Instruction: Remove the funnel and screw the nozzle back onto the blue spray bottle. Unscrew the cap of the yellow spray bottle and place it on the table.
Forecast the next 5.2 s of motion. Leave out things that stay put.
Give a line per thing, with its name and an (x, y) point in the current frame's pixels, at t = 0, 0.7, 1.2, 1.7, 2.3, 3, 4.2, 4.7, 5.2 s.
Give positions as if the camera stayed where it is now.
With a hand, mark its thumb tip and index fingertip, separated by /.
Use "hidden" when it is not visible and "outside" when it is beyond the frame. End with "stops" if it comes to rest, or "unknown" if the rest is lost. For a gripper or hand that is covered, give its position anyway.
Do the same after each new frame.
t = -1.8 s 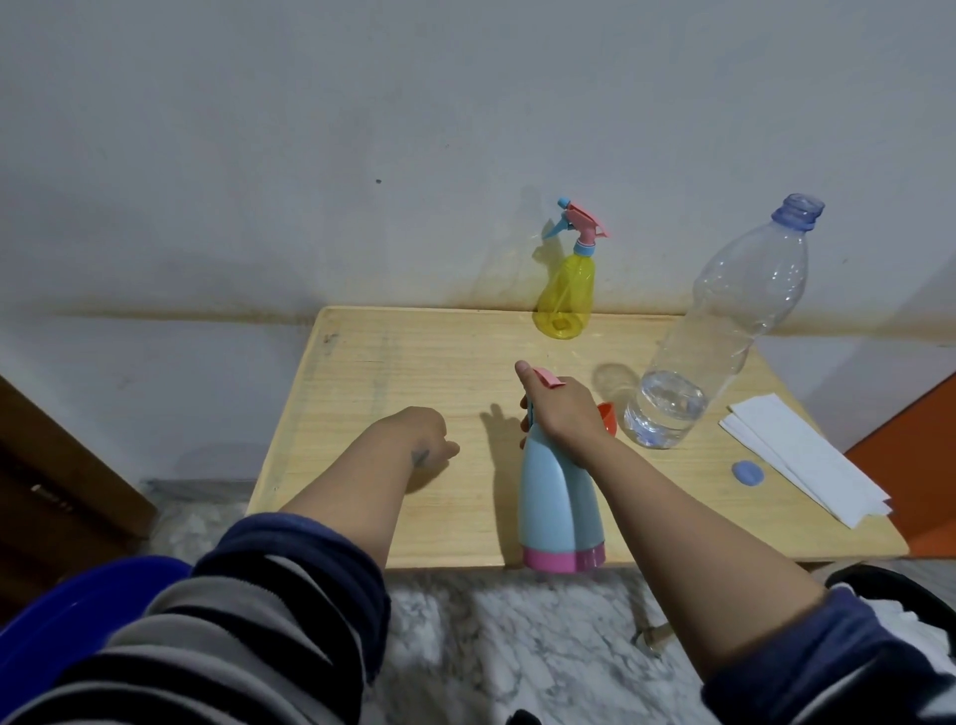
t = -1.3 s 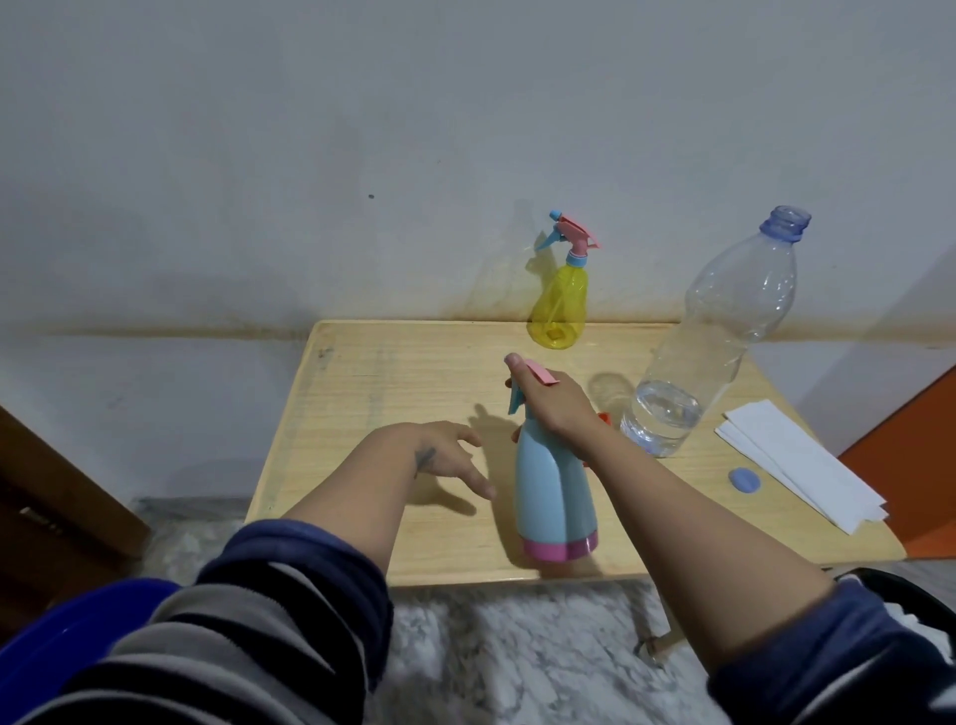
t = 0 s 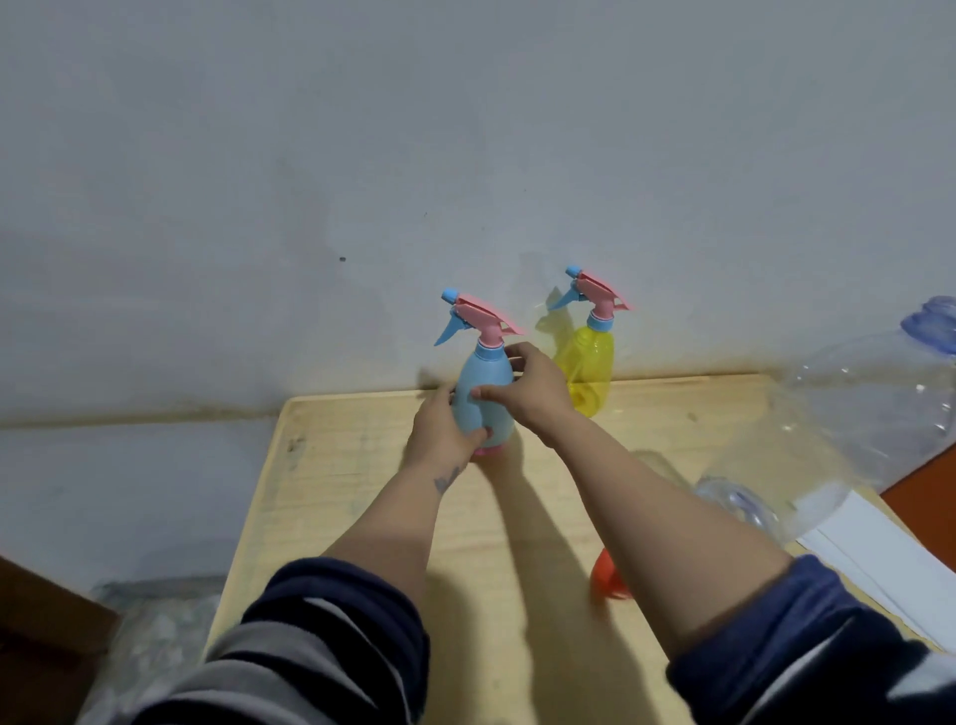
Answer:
yellow spray bottle: (587, 368) (587, 368) (587, 368) (587, 368) (589, 370) (576, 376) (489, 571) (503, 556) (509, 556)
pink and blue spray nozzle with tube: (595, 293) (595, 293) (595, 293) (595, 293) (599, 292) (583, 295) (457, 477) (490, 483) (582, 433)
left hand: (491, 434)/(467, 391) (480, 414)/(458, 376) (467, 474)/(461, 446) (547, 506)/(536, 473) (603, 364)/(561, 322) (605, 378)/(569, 337) (506, 555)/(475, 492) (518, 546)/(492, 488) (541, 563)/(505, 494)
right hand: (467, 392)/(498, 356) (465, 377)/(488, 340) (503, 433)/(525, 392) (588, 498)/(607, 454) (574, 405)/(615, 378) (580, 401)/(600, 364) (468, 490)/(491, 465) (479, 468)/(488, 448) (521, 437)/(535, 442)

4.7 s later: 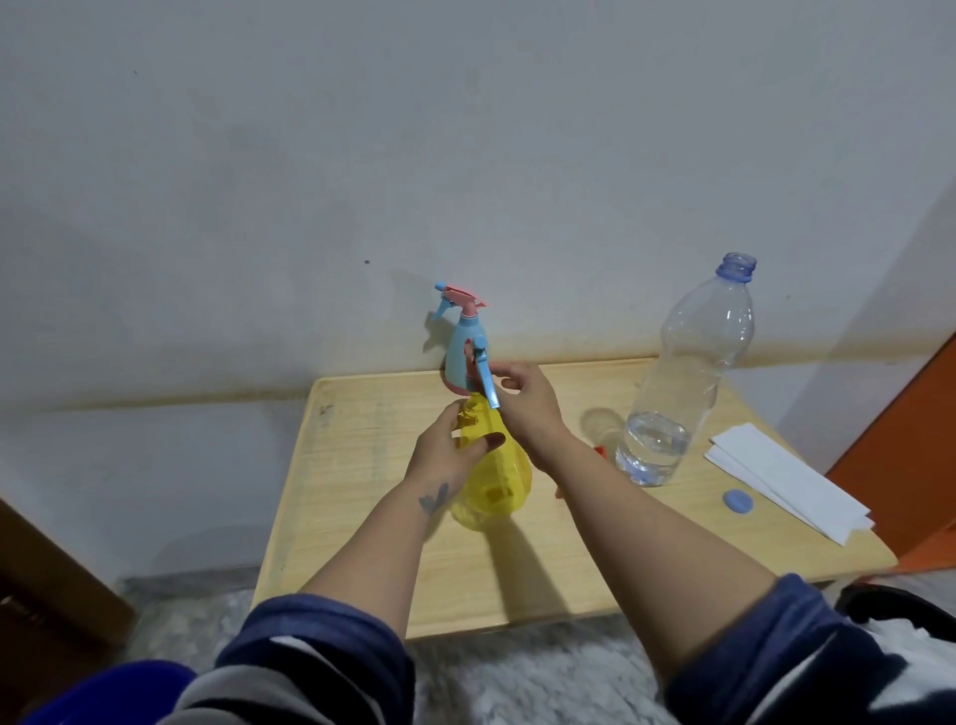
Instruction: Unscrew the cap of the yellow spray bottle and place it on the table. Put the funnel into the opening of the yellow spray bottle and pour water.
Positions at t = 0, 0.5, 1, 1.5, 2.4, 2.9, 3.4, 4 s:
yellow spray bottle: (490, 459) (495, 459) (478, 477) (477, 477) (477, 477) (476, 477) (478, 478) (491, 482)
pink and blue spray nozzle with tube: (478, 363) (515, 320) (563, 262) (504, 428) (518, 439) stops
red funnel: (599, 453) (599, 453) (599, 453) (599, 453) (576, 473) (571, 417) (486, 366) (494, 395)
left hand: (499, 433)/(481, 404) (515, 445)/(490, 408) (498, 479)/(469, 435) (494, 479)/(471, 434) (496, 476)/(467, 434) (495, 475)/(461, 432) (497, 479)/(468, 436) (511, 472)/(483, 430)
right hand: (471, 373)/(477, 367) (497, 347)/(506, 353) (541, 289)/(545, 299) (507, 432)/(524, 440) (566, 481)/(593, 442) (562, 430)/(606, 390) (500, 398)/(531, 348) (506, 449)/(543, 376)

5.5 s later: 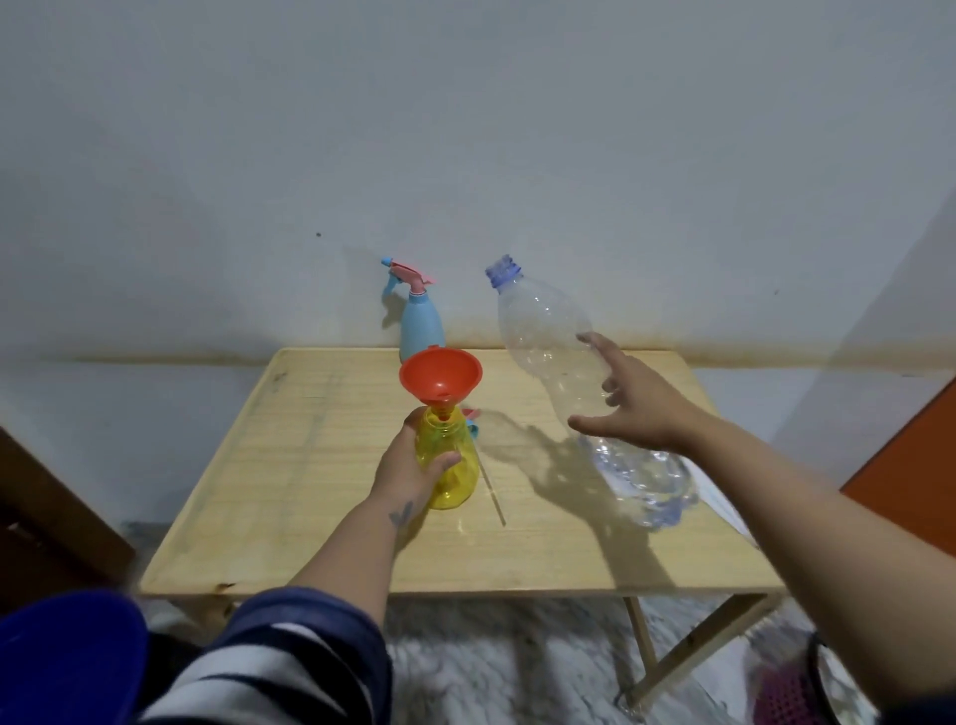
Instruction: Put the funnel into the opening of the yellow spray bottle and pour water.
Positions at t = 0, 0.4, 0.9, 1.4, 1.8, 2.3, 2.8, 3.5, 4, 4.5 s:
clear plastic water bottle: (586, 389) (616, 394) (618, 384) (624, 372) (627, 368) (628, 369) (626, 374) (605, 355) (637, 341) (647, 348)
right hand: (568, 421)/(578, 329) (614, 431)/(585, 342) (627, 414)/(580, 335) (637, 398)/(587, 326) (643, 387)/(587, 322) (638, 387)/(585, 321) (637, 392)/(586, 323) (583, 376)/(613, 299) (606, 365)/(661, 315) (603, 377)/(676, 327)

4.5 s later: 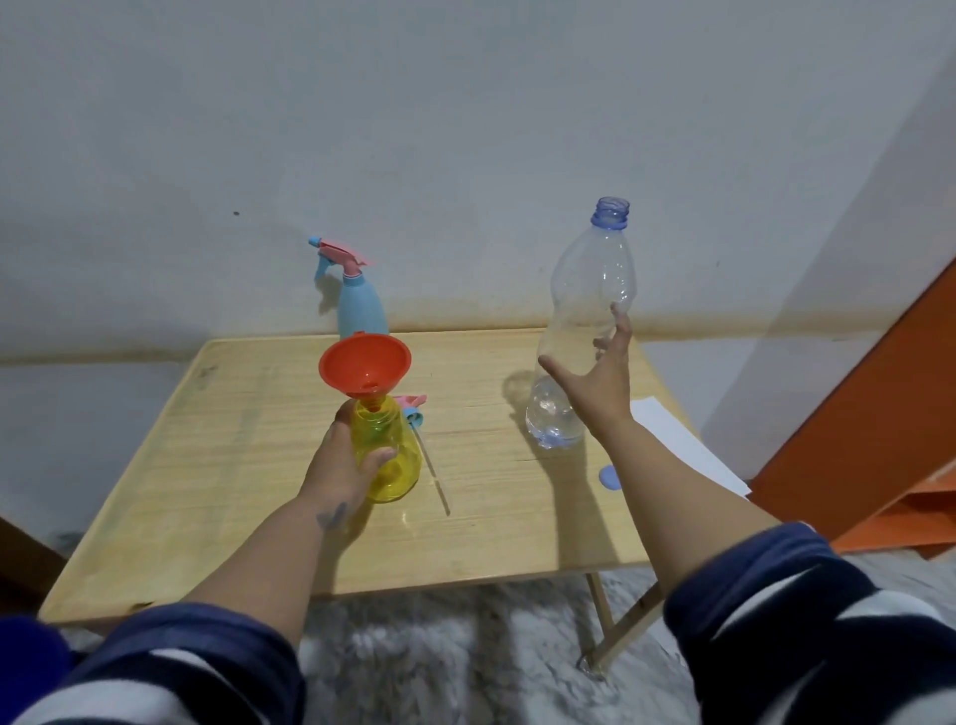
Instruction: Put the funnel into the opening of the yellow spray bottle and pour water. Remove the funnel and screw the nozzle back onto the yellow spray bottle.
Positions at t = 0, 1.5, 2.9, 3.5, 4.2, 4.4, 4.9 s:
yellow spray bottle: (385, 450) (376, 447) (379, 442) (382, 444) (382, 440) (384, 438) (382, 390)
pink and blue spray nozzle with tube: (411, 405) (411, 405) (404, 390) (396, 187) (392, 180) (398, 222) (409, 271)
red funnel: (364, 366) (410, 324) (446, 432) stops
left hand: (392, 444)/(366, 401) (392, 450)/(369, 400) (390, 450)/(362, 397) (393, 450)/(362, 392) (395, 444)/(373, 391) (397, 440)/(375, 388) (398, 364)/(381, 336)
right hand: (540, 358)/(612, 303) (385, 349)/(457, 300) (397, 398)/(415, 405) (383, 228)/(385, 226) (369, 216)/(374, 205) (370, 254)/(382, 243) (377, 306)/(377, 296)

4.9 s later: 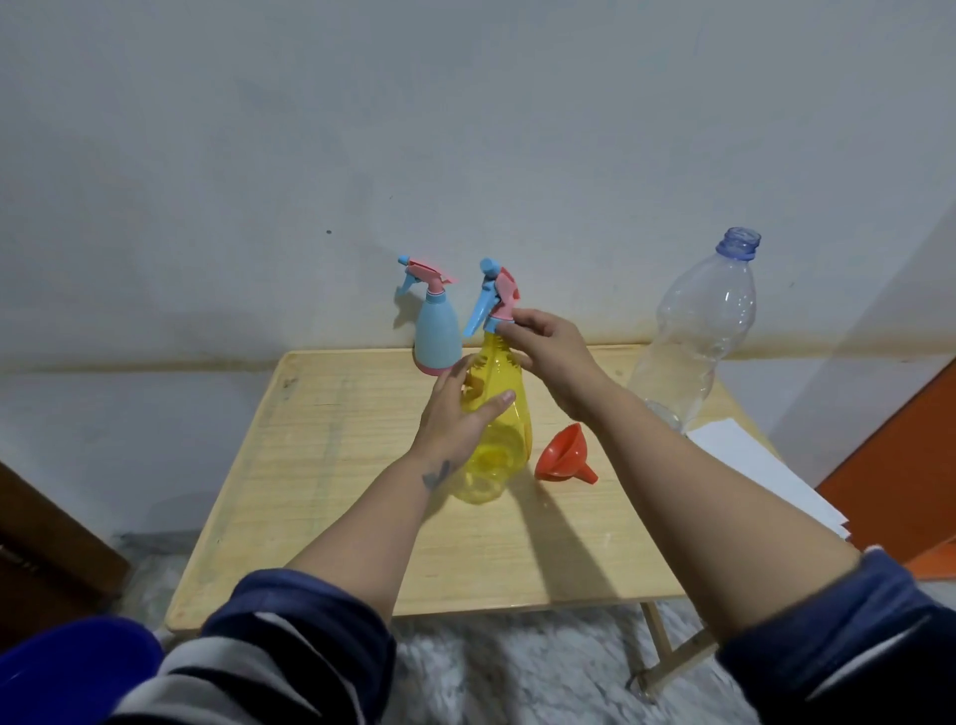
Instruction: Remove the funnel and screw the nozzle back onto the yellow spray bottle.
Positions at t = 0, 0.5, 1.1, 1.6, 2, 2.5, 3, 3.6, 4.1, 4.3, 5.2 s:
yellow spray bottle: (494, 411) (511, 404) (509, 407) (512, 405) (509, 403) (504, 407) (513, 448) (578, 576) (586, 588) (588, 622) (571, 568)
pink and blue spray nozzle with tube: (500, 292) (510, 276) (522, 284) (524, 279) (528, 279) (512, 283) (528, 326) (521, 444) (521, 451) (517, 480) (526, 441)
left hand: (520, 388)/(486, 357) (530, 370)/(501, 346) (526, 377)/(492, 347) (526, 371)/(491, 342) (529, 375)/(485, 346) (528, 388)/(490, 376) (535, 426)/(490, 403) (423, 491)/(401, 477) (415, 487)/(394, 477) (415, 497)/(392, 485) (451, 505)/(417, 493)
right hand: (496, 329)/(491, 319) (481, 308)/(495, 311) (498, 316)/(494, 323) (497, 312)/(501, 316) (498, 310)/(494, 317) (493, 314)/(481, 324) (501, 343)/(512, 338) (505, 427)/(520, 466) (508, 434)/(521, 470) (496, 460)/(511, 496) (484, 425)/(493, 464)

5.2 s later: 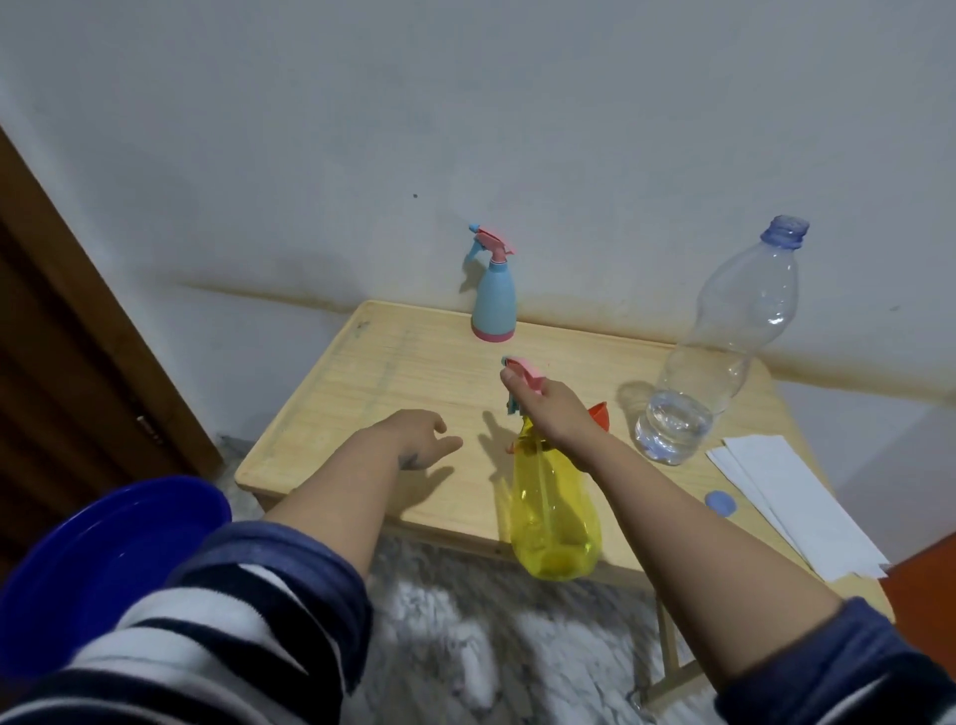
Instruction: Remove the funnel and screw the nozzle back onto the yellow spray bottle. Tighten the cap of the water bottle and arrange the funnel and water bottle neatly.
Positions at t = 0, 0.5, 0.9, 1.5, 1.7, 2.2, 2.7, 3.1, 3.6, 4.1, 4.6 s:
yellow spray bottle: (551, 505) (568, 396) (550, 323) (573, 307) stops
pink and blue spray nozzle with tube: (523, 374) (581, 268) (553, 219) (583, 237) stops
blue bottle cap: (720, 502) hidden hidden hidden hidden hidden hidden hidden (778, 407) (836, 185) (790, 222)
left hand: (463, 436)/(440, 424) (568, 383)/(556, 347) (553, 315)/(537, 290) (578, 313)/(563, 289) (577, 316)/(561, 292) (571, 320)/(547, 293) (639, 308)/(624, 305) (784, 314)/(706, 246) (774, 322)/(721, 258) stops
right hand: (498, 364)/(503, 404) (559, 264)/(554, 295) (564, 299)/(583, 294) (567, 316)/(592, 295) (568, 320)/(591, 297) (572, 330)/(610, 305) (601, 393)/(595, 368) (710, 487)/(695, 463) (776, 402)/(762, 385) (827, 184)/(835, 176) (796, 223)/(771, 202)

